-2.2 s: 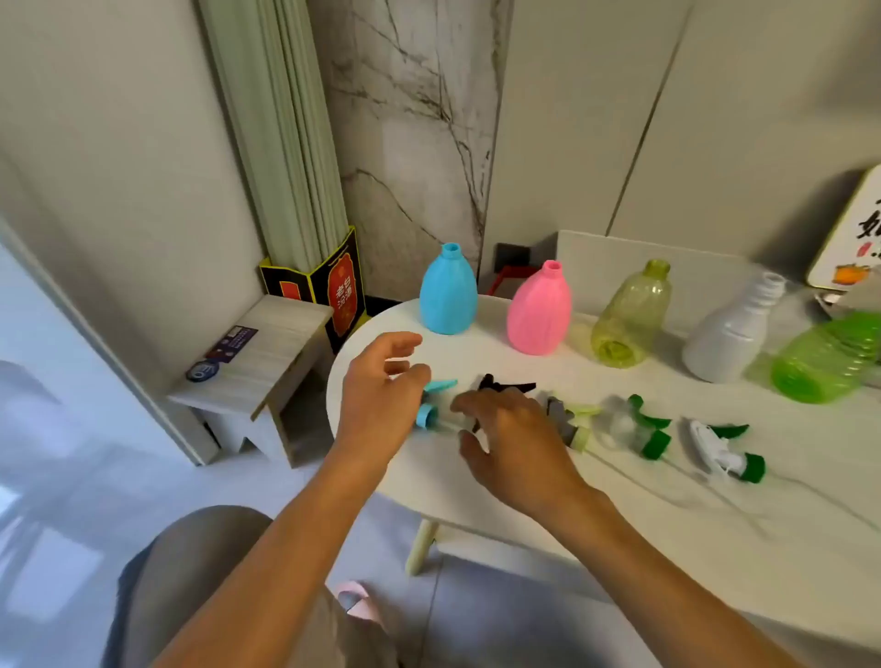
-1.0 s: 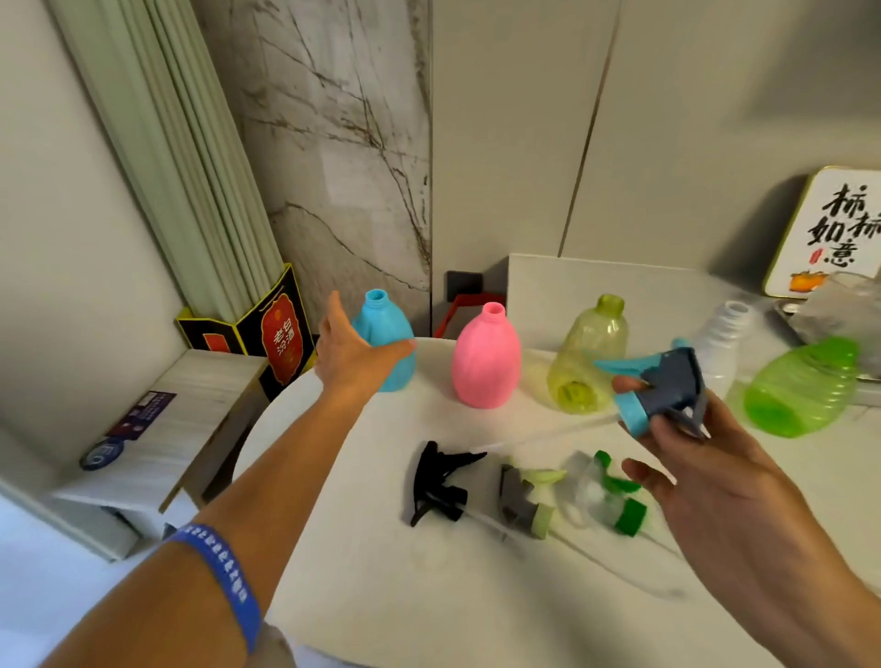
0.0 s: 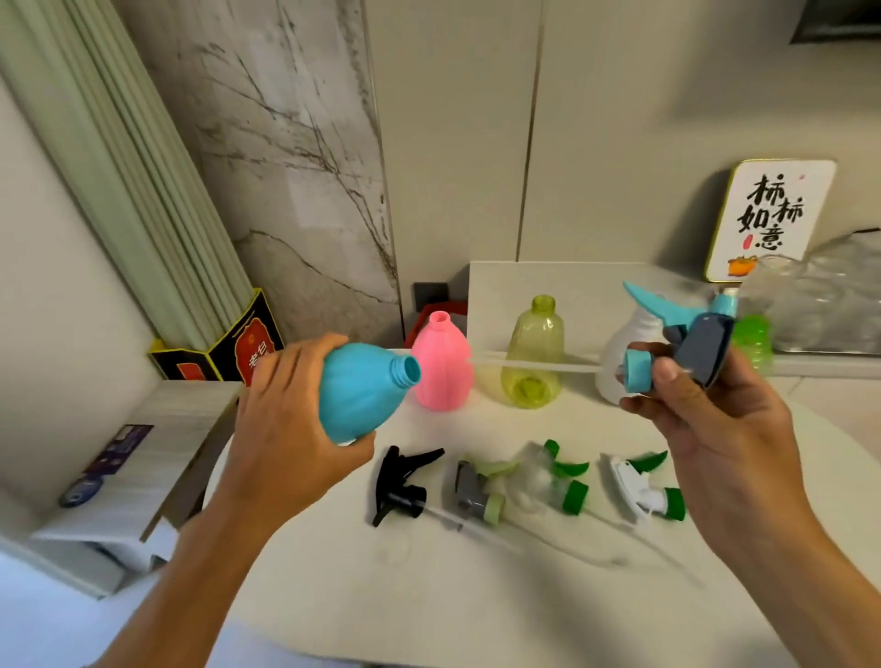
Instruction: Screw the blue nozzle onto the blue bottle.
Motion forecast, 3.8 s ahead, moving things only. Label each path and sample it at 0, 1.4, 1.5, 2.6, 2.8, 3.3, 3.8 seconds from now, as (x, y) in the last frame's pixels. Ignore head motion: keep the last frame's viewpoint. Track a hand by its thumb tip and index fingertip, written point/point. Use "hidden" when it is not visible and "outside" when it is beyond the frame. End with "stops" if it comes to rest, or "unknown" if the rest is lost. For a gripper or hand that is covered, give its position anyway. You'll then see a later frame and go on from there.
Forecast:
blue bottle: (358, 390) (475, 459) (476, 459) (470, 475) (468, 482) stops
blue and grey spray nozzle: (688, 344) (585, 422) (587, 419) (564, 466) (567, 463) (562, 467) (572, 471)
left hand: (374, 441)/(343, 345) (476, 516)/(468, 408) (476, 515)/(467, 407) (465, 533)/(470, 422) (473, 555)/(477, 435) (470, 563)/(481, 446) (475, 563)/(486, 437)
right hand: (677, 366)/(668, 326) (552, 450)/(596, 359) (535, 467)/(597, 354) (542, 492)/(542, 453) (548, 483)/(549, 455) (548, 485)/(544, 458) (548, 494)/(543, 460)

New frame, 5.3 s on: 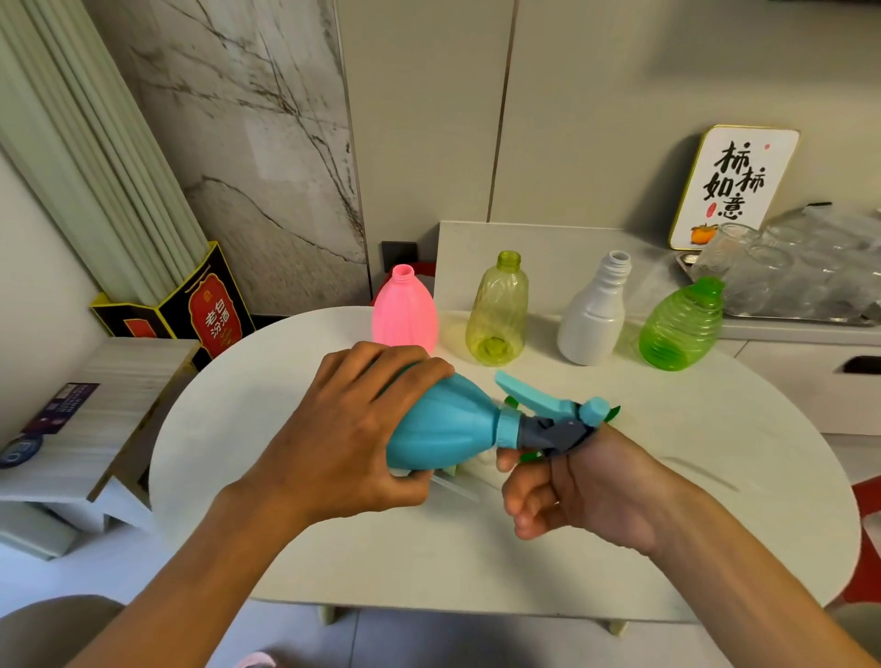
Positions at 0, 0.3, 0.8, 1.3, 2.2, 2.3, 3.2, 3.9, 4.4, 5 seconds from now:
blue bottle: (439, 423) (424, 410) (423, 419) (459, 436) (497, 485) (495, 485) (508, 444) (511, 468) (392, 357) (304, 314)
blue and grey spray nozzle: (553, 424) (533, 365) (523, 421) (546, 320) (545, 329) (547, 331) (578, 323) (549, 319) (372, 229) (285, 239)
left hand: (429, 471)/(442, 371) (434, 471)/(438, 360) (424, 469)/(430, 364) (474, 464)/(478, 382) (508, 524)/(524, 436) (505, 519)/(523, 439) (524, 491)/(513, 401) (529, 519)/(524, 421) (421, 380)/(363, 299) (329, 334)/(283, 284)
right hand: (520, 425)/(503, 470) (527, 397)/(524, 360) (506, 419)/(503, 391) (617, 328)/(562, 344) (550, 362)/(503, 362) (548, 363)/(498, 358) (559, 345)/(531, 346) (544, 347)/(508, 348) (494, 388)/(481, 366) (435, 459)/(424, 433)

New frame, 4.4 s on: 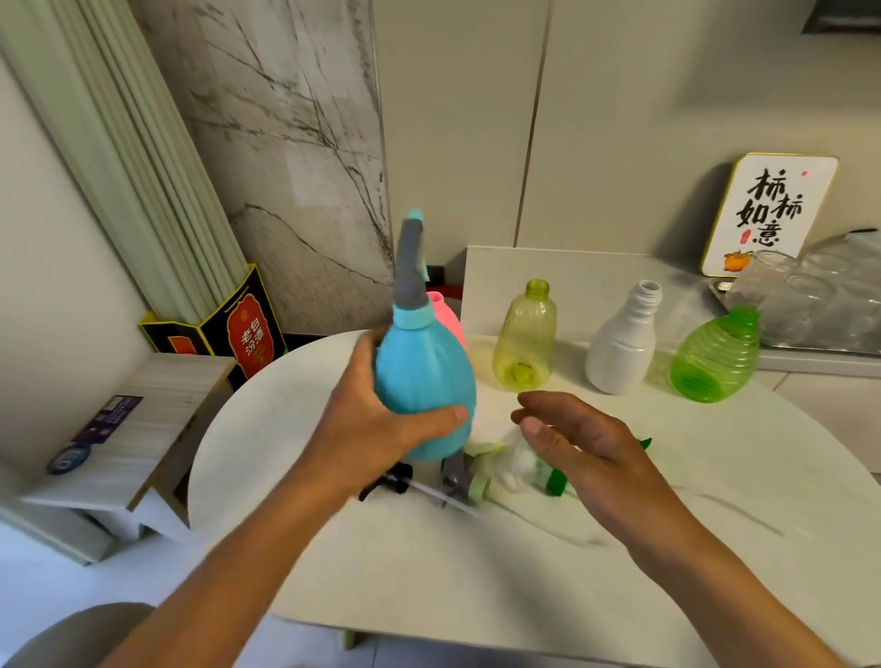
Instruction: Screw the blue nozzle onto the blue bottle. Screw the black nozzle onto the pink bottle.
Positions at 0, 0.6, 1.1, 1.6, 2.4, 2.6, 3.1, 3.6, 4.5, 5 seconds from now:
blue bottle: (424, 386) (337, 337) stops
blue and grey spray nozzle: (410, 266) (323, 266) stops
pink bottle: (446, 317) (446, 317) (446, 317) (446, 317) (444, 335) (445, 327) (453, 355) (442, 392) (473, 407) (471, 411)
black spray nozzle: (388, 481) (388, 481) (388, 481) (381, 462) (601, 347) (621, 333) (719, 303) (670, 315) (562, 383) (559, 406)
left hand: (452, 408)/(397, 328) (359, 357)/(318, 308) (363, 362)/(316, 310) (321, 433)/(305, 399) (462, 359)/(413, 297) (464, 359)/(407, 312) (448, 414)/(424, 321) (451, 444)/(417, 349) (471, 468)/(452, 364) (466, 473)/(455, 368)
right hand: (523, 419)/(511, 396) (463, 487)/(452, 460) (466, 491)/(454, 470) (399, 483)/(401, 446) (595, 373)/(599, 337) (610, 369)/(621, 318) (686, 342)/(741, 289) (646, 353)/(703, 297) (544, 429)/(531, 380) (550, 433)/(544, 394)

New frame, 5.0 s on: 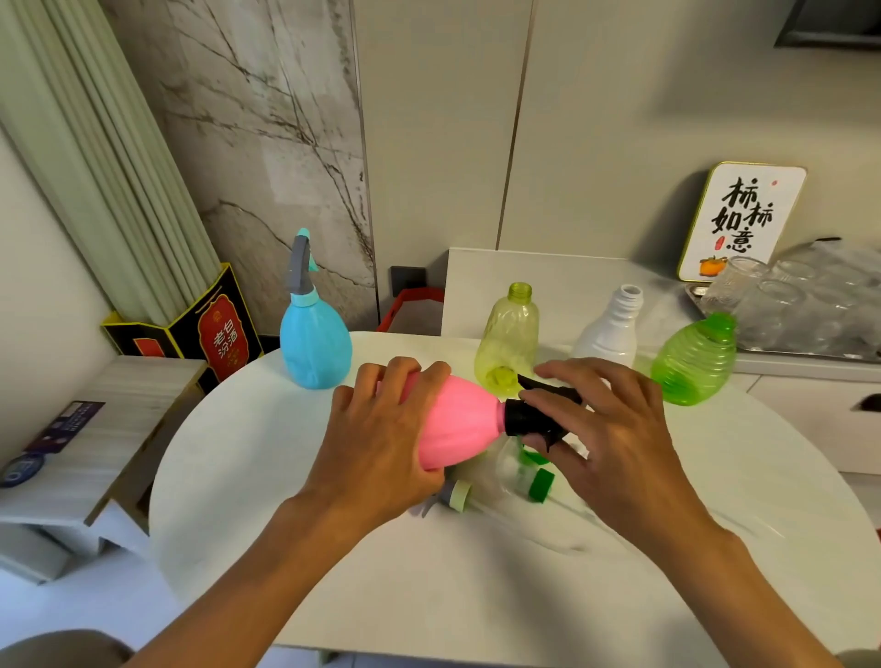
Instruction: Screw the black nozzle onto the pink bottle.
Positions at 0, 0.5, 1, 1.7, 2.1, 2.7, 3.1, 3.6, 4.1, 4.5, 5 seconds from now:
pink bottle: (453, 420) (452, 422) (464, 425) (467, 438) (458, 431) (447, 424) (456, 432) (462, 434) (518, 512) (529, 475) (528, 514)
black spray nozzle: (542, 412) (539, 428) (552, 453) (555, 424) (550, 399) (546, 448) (556, 458) (567, 461) (596, 351) (595, 334) (595, 343)
left hand: (447, 481)/(436, 373) (440, 486)/(440, 373) (442, 491)/(444, 381) (476, 501)/(465, 383) (460, 492)/(447, 380) (448, 483)/(435, 375) (452, 490)/(447, 381) (462, 498)/(456, 387) (521, 488)/(557, 467) (544, 524)/(537, 412) (521, 527)/(562, 465)
right hand: (533, 439)/(528, 399) (521, 443)/(516, 395) (508, 450)/(518, 423) (569, 429)/(534, 421) (559, 400)/(569, 352) (537, 411)/(540, 443) (542, 409)/(538, 422) (554, 410)/(556, 396) (622, 396)/(546, 368) (589, 374)/(558, 361) (601, 374)/(556, 363)

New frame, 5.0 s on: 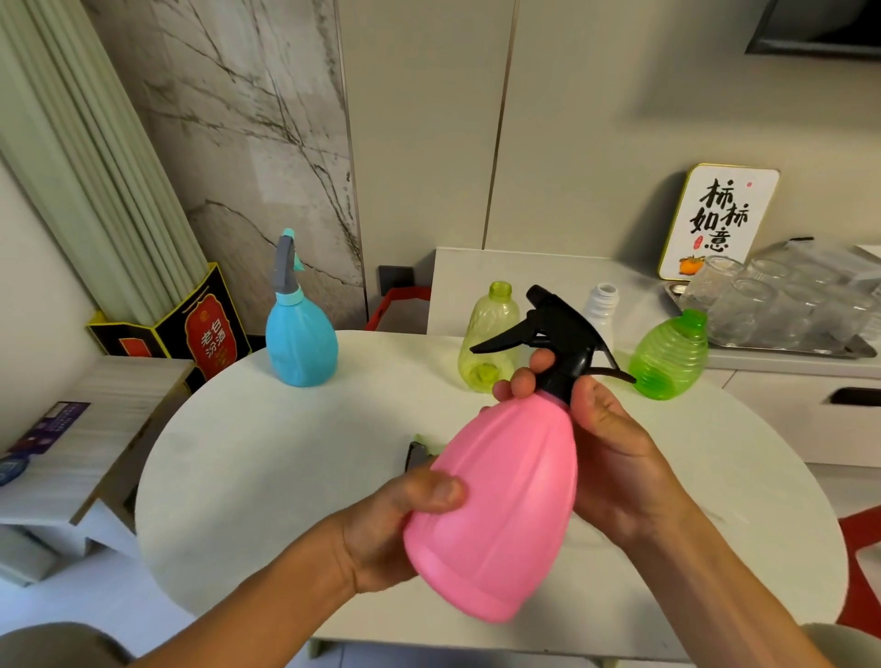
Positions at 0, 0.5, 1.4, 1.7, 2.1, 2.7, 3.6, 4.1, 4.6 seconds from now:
pink bottle: (498, 501) (512, 462) (510, 472) (478, 479) (494, 448) (495, 441) (509, 422) (502, 422) (487, 426)
black spray nozzle: (557, 339) (562, 329) (540, 340) (502, 318) (570, 364) (579, 361) (623, 346) (621, 348) (611, 347)
left hand: (488, 512)/(533, 456) (536, 513)/(518, 405) (509, 491)/(524, 434) (452, 460)/(518, 429) (526, 507)/(497, 393) (525, 524)/(505, 388) (487, 415)/(486, 380) (487, 415)/(478, 382) (448, 383)/(471, 401)
right hand: (566, 368)/(526, 358) (557, 365)/(534, 364) (552, 366)/(533, 353) (524, 391)/(518, 345) (522, 384)/(516, 373) (556, 362)/(533, 374) (615, 338)/(576, 354) (618, 338)/(572, 350) (604, 340)/(557, 350)

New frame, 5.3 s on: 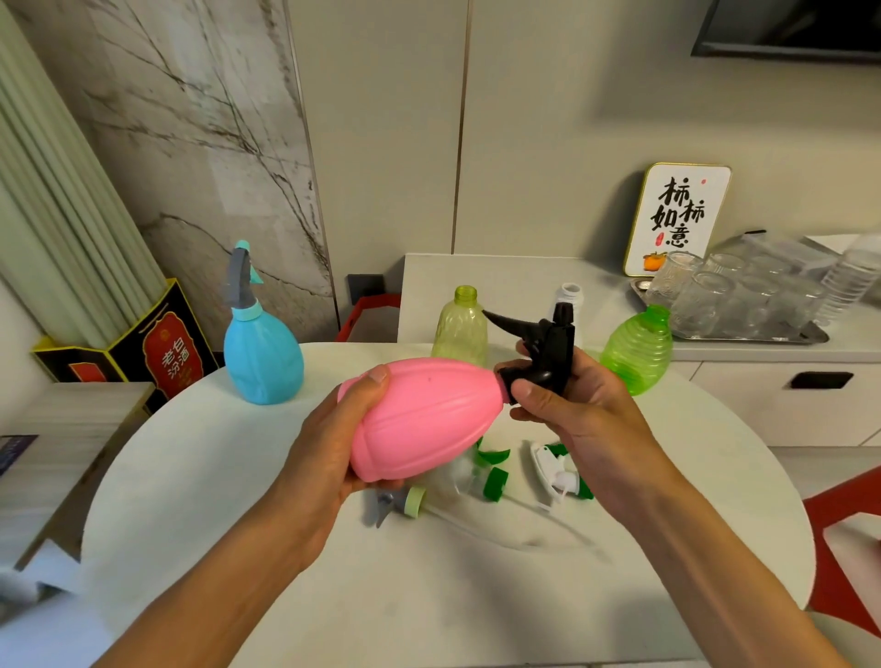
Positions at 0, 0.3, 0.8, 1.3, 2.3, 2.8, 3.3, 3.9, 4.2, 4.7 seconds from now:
pink bottle: (423, 416) (421, 416) (418, 407) (411, 419) (407, 417) (411, 423) (427, 428) (429, 417) (446, 409) (464, 428)
black spray nozzle: (544, 353) (544, 358) (535, 371) (526, 404) (531, 412) (545, 461) (579, 452) (530, 320) (556, 313) (553, 311)
left hand: (381, 381)/(394, 370) (381, 379)/(394, 370) (391, 366)/(387, 357) (373, 397)/(377, 357) (367, 380)/(377, 360) (372, 402)/(382, 360) (372, 393)/(394, 365) (379, 386)/(409, 385) (429, 418)/(413, 369) (453, 457)/(440, 391)
right hand: (519, 392)/(516, 346) (510, 397)/(528, 339) (499, 406)/(508, 353) (500, 401)/(501, 405) (492, 434)/(501, 381) (503, 419)/(497, 397) (524, 412)/(506, 429) (502, 376)/(498, 344) (529, 362)/(520, 336) (542, 356)/(524, 335)

